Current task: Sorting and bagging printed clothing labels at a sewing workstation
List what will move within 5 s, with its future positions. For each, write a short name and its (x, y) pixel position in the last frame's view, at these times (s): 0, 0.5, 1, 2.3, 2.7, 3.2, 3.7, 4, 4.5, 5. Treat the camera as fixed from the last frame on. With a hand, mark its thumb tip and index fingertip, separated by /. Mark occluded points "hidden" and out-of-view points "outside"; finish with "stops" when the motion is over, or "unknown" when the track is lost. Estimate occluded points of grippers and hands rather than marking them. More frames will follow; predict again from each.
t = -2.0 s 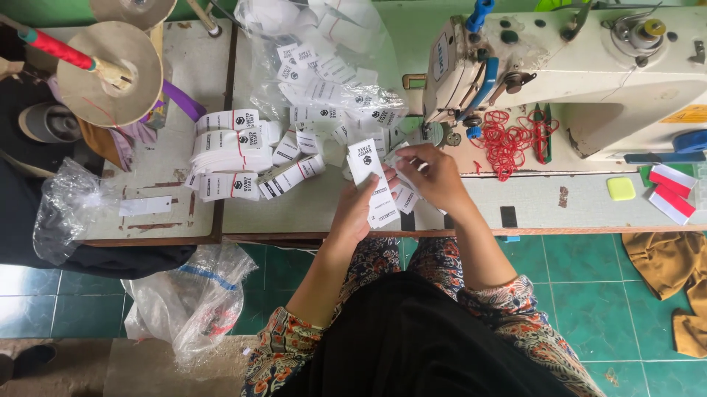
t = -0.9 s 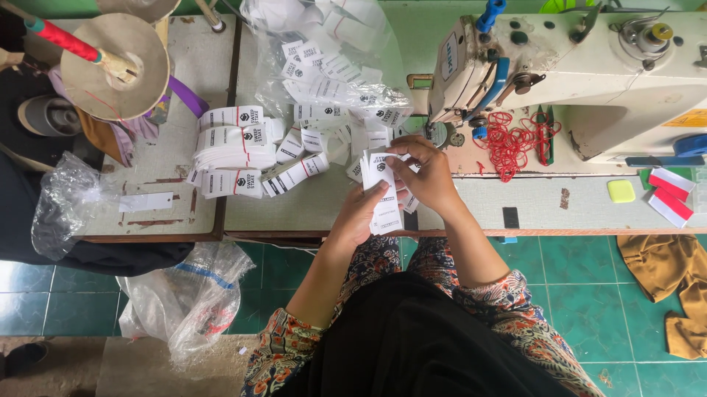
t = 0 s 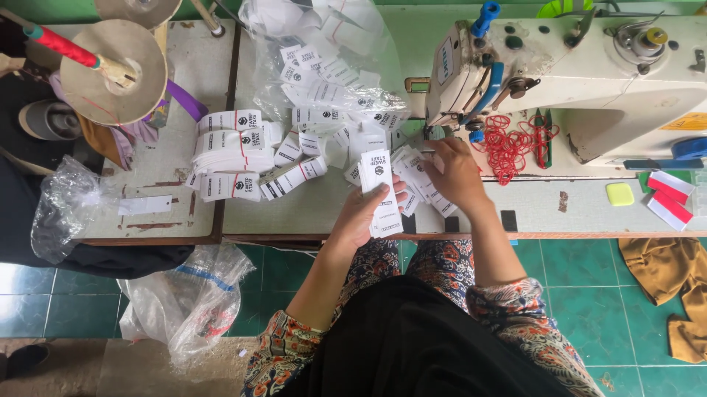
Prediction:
stack of white printed labels: (380, 193) (381, 196) (378, 196) (385, 200) (377, 197) (371, 191) (365, 189) stops
white printed label: (413, 169) (403, 174) (390, 170) hidden hidden hidden hidden hidden hidden hidden
white printed label: hidden hidden hidden hidden hidden (408, 173) (408, 173) (406, 167) (378, 198) (376, 198)
left hand: (390, 185)/(398, 177) (391, 186)/(397, 184) (392, 182)/(394, 187) (394, 181)/(400, 187) (387, 182)/(394, 183) (373, 182)/(382, 171) (367, 180)/(375, 168) (367, 178)/(376, 167) (363, 172)/(372, 163) (368, 172)/(377, 167)
right hand: (425, 163)/(423, 147) (391, 167)/(393, 163) (404, 154)/(399, 152) (391, 171)/(390, 163) (423, 150)/(423, 152) (411, 167)/(418, 142) (410, 185)/(425, 176) (419, 174)/(422, 169) (381, 208)/(375, 188) (380, 200)/(373, 194)

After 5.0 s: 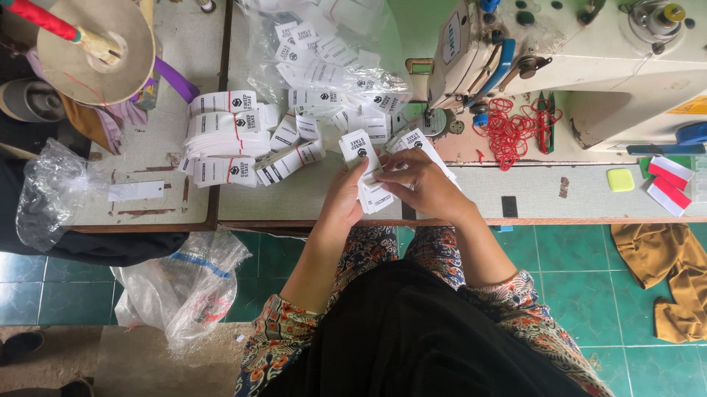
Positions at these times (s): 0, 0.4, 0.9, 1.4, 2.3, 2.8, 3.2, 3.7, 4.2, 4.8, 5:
white printed label: hidden hidden (433, 172) (386, 182) (382, 180) hidden hidden hidden hidden hidden hidden
white printed label: hidden hidden hidden hidden hidden hidden (428, 166) (368, 163) (366, 166) hidden hidden
right hand: (382, 186)/(374, 180) (386, 182)/(378, 179) (447, 172)/(438, 166) (392, 190)/(383, 171) (395, 189)/(389, 165) (413, 170)/(404, 165) (448, 176)/(446, 165) (382, 170)/(389, 157) (379, 170)/(384, 159) (435, 164)/(447, 144) (409, 161)/(418, 144)

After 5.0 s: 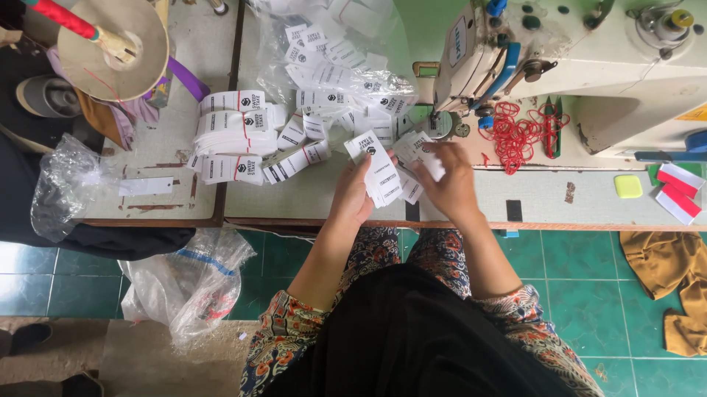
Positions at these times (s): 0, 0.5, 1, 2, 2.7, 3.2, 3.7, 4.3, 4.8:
white printed label: (424, 158) (375, 168) (374, 168) hidden hidden hidden hidden hidden hidden
white printed label: hidden hidden hidden (413, 153) (376, 166) hidden hidden hidden hidden
white printed label: hidden hidden hidden hidden hidden (415, 152) (421, 154) (378, 167) hidden
right hand: (415, 163)/(424, 146) (386, 172)/(392, 156) (387, 174)/(388, 159) (409, 164)/(423, 127) (388, 172)/(391, 157) (403, 163)/(403, 160) (418, 158)/(420, 146) (388, 175)/(390, 155) (430, 150)/(430, 145)

